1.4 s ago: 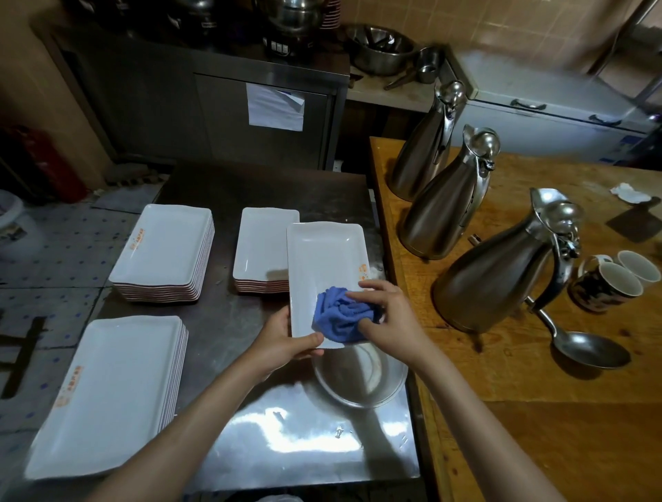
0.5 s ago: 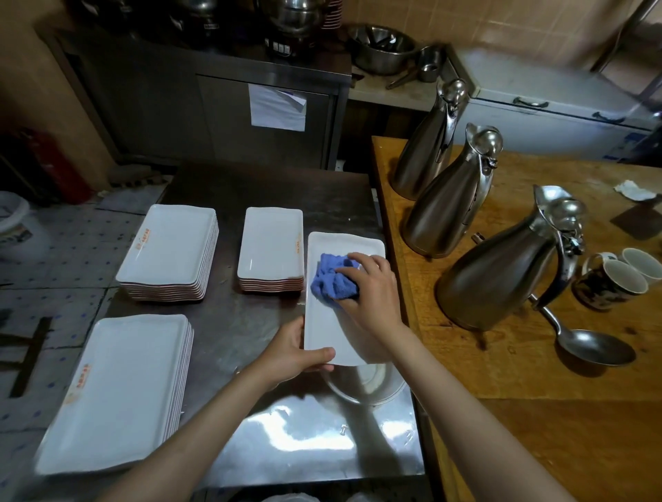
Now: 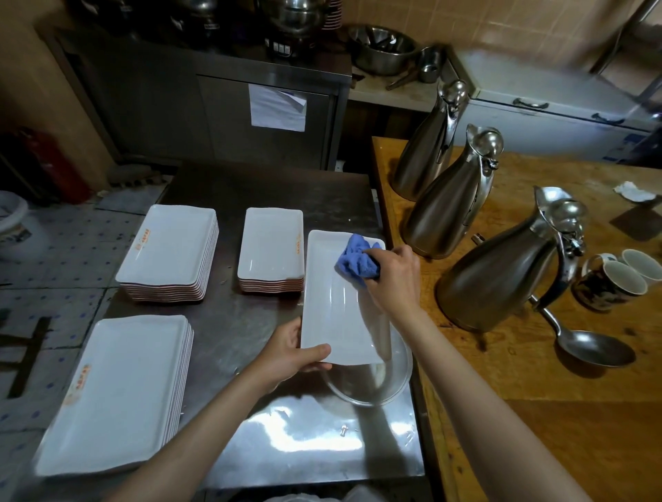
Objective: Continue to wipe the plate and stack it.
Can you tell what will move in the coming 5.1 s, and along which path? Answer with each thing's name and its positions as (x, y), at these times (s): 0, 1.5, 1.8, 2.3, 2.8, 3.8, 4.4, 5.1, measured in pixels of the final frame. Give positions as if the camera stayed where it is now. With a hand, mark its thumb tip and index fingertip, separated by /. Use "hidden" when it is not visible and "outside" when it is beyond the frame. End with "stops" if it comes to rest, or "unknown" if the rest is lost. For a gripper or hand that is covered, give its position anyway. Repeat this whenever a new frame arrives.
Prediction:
blue cloth: (358, 259) (341, 312) (330, 315) (373, 290) (392, 330) (376, 347) (378, 355) (377, 354)
white rectangular plate: (345, 296) (321, 277) (329, 283) (321, 281) (319, 284) (307, 288) stops
left hand: (330, 349)/(329, 322) (314, 328)/(311, 304) (320, 338)/(317, 312) (316, 327)/(312, 309) (310, 328)/(307, 312) (302, 330)/(298, 317) stops
right hand: (365, 268)/(367, 253) (358, 321)/(349, 293) (335, 329)/(331, 291) (371, 303)/(375, 276) (378, 336)/(376, 311) (375, 331)/(369, 353) (359, 347)/(358, 329) (375, 327)/(377, 346)

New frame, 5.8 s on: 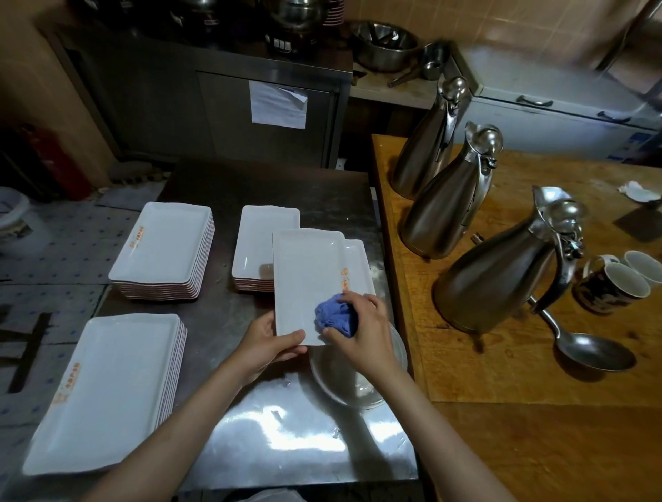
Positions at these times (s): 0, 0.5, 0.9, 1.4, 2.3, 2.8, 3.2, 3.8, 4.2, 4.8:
blue cloth: (336, 316) (339, 307) (347, 262) (347, 251) (311, 317) (318, 312) (310, 303) (308, 273) (306, 277) (307, 280)
white rectangular plate: (311, 287) (315, 284) (325, 285) (333, 297) (327, 287) (311, 280) (293, 279) (269, 269) (266, 264) (267, 242)
left hand: (305, 332)/(300, 312) (305, 334)/(304, 315) (309, 335)/(310, 312) (313, 343)/(316, 323) (309, 339)/(309, 315) (298, 333)/(297, 310) (283, 330)/(281, 308) (256, 303)/(257, 294) (256, 290)/(259, 288) (253, 274)/(253, 282)
right hand: (324, 328)/(337, 295) (352, 320)/(343, 298) (351, 271)/(356, 254) (356, 254)/(360, 237) (328, 321)/(318, 311) (320, 312)/(318, 283) (319, 322)/(313, 301) (314, 279)/(310, 260) (312, 282)/(309, 263) (314, 289)/(315, 269)

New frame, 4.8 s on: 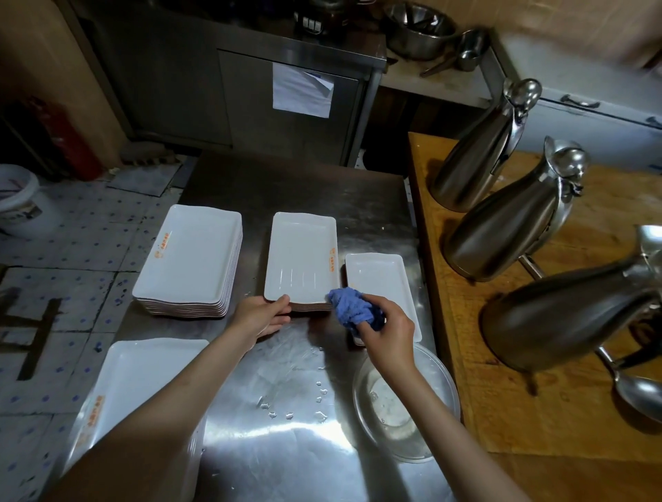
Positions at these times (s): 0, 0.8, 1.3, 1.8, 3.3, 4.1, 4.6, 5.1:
blue cloth: (352, 308) (401, 317) (426, 316) (428, 319) (449, 308) (451, 329) (450, 340) (451, 345)
white rectangular plate: (382, 295) (382, 295) (381, 296) (378, 297) (377, 285) (377, 321) (379, 326) (385, 324)
left hand: (288, 294)/(287, 302) (357, 330)/(345, 339) (363, 327)/(355, 331) (352, 324)/(350, 322) (360, 323)/(363, 320) (349, 360)/(353, 349) stops
right hand: (359, 319)/(361, 297) (408, 326)/(413, 302) (432, 324)/(436, 302) (435, 325)/(441, 303) (459, 315)/(469, 293) (462, 334)/(471, 312) (456, 346)/(464, 323) (456, 347)/(466, 326)

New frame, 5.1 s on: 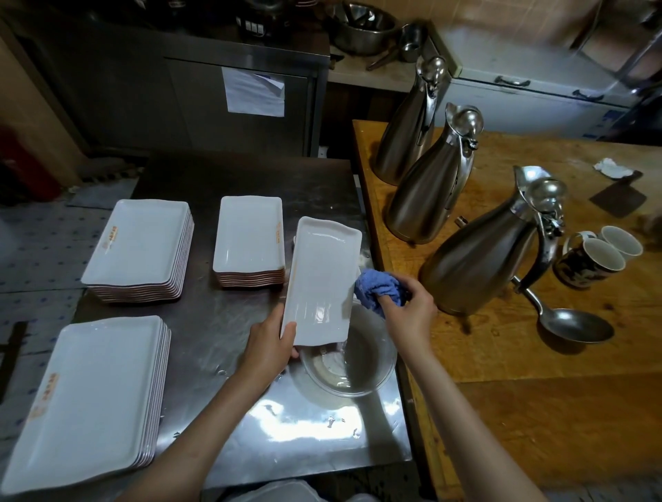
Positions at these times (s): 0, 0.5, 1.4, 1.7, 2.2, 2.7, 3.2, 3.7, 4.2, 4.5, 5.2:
blue cloth: (379, 290) (378, 293) (351, 314) (350, 320) (357, 280) (355, 269) (350, 254) (329, 276) (330, 266) (326, 267) (318, 323)
white rectangular plate: (323, 282) (323, 281) (315, 280) (326, 282) (336, 294) (339, 299) (340, 301) (344, 305) (344, 299) (342, 298) (331, 284)
left hand: (288, 320)/(295, 306) (289, 318)/(295, 303) (309, 325)/(313, 310) (313, 327)/(318, 312) (325, 335)/(328, 324) (321, 340)/(327, 329) (319, 342)/(326, 332) (324, 343)/(328, 334) (324, 336)/(329, 329) (323, 337)/(328, 327) (321, 333)/(324, 317)
right hand: (383, 291)/(390, 271) (383, 295)/(390, 274) (356, 328)/(353, 299) (355, 318)/(355, 300) (364, 272)/(368, 267) (363, 283)/(367, 261) (367, 253)/(368, 242) (349, 270)/(339, 267) (323, 268)/(340, 242) (336, 274)/(324, 252) (335, 324)/(323, 313)

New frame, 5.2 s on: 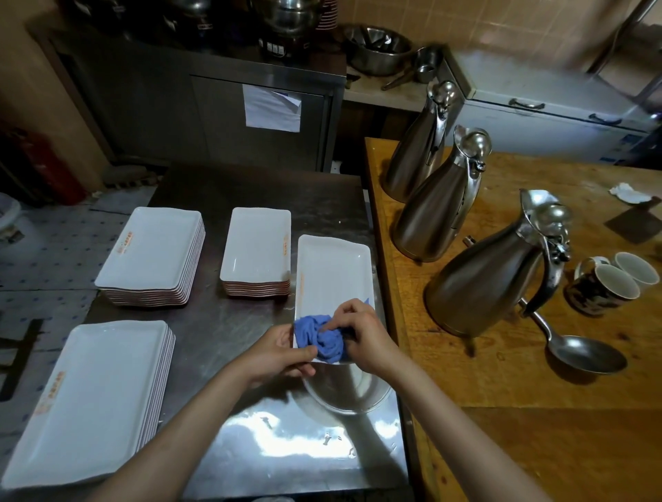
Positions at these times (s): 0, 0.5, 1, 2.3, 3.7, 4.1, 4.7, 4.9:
blue cloth: (319, 337) (327, 323) (321, 325) (323, 284) (311, 280) (313, 283) (320, 284) (327, 286)
white rectangular plate: (333, 298) (323, 288) (323, 292) (290, 298) (258, 265) (259, 251) (256, 241) (256, 241)
left hand: (320, 347)/(324, 331) (314, 340)/(316, 327) (311, 343)/(313, 332) (275, 343)/(279, 331) (247, 293)/(241, 291) (255, 290)/(237, 286) (254, 291)/(234, 294) (268, 305)/(251, 304)
right hand: (335, 339)/(324, 327) (344, 314)/(345, 290) (333, 339)/(335, 328) (339, 283)/(338, 271) (326, 278)/(326, 270) (324, 281)/(324, 271) (330, 282)/(333, 273) (337, 284)/(341, 273)

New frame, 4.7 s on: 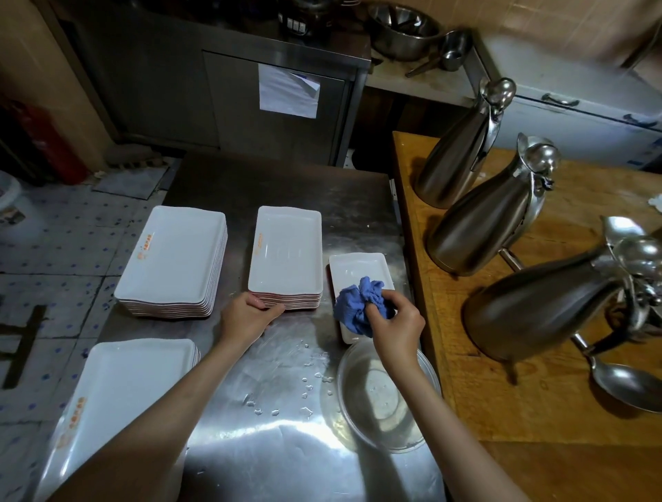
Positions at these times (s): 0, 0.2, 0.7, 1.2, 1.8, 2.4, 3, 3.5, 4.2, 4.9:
blue cloth: (361, 305) (368, 307) (393, 316) (404, 315) (416, 304) (429, 301) (438, 320) (430, 329) (432, 330) (422, 342)
white rectangular plate: (363, 293) (363, 293) (363, 293) (372, 290) (382, 277) (373, 284) (368, 329) (373, 331) (386, 331) (374, 333)
left hand: (283, 305)/(263, 309) (297, 320)/(280, 319) (355, 331)/(341, 327) (349, 331)/(343, 317) (352, 312)/(351, 292) (338, 324)/(336, 296) (329, 374)/(332, 329) (327, 372)/(331, 328) (330, 366)/(339, 322) (347, 375)/(345, 338)
right hand: (373, 305)/(375, 293) (380, 306)/(383, 293) (405, 315)/(408, 301) (417, 313)/(420, 301) (429, 304)/(433, 293) (445, 298)/(451, 286) (450, 317)/(455, 306) (444, 328)/(450, 316) (444, 329)/(450, 316) (425, 342)/(432, 327)

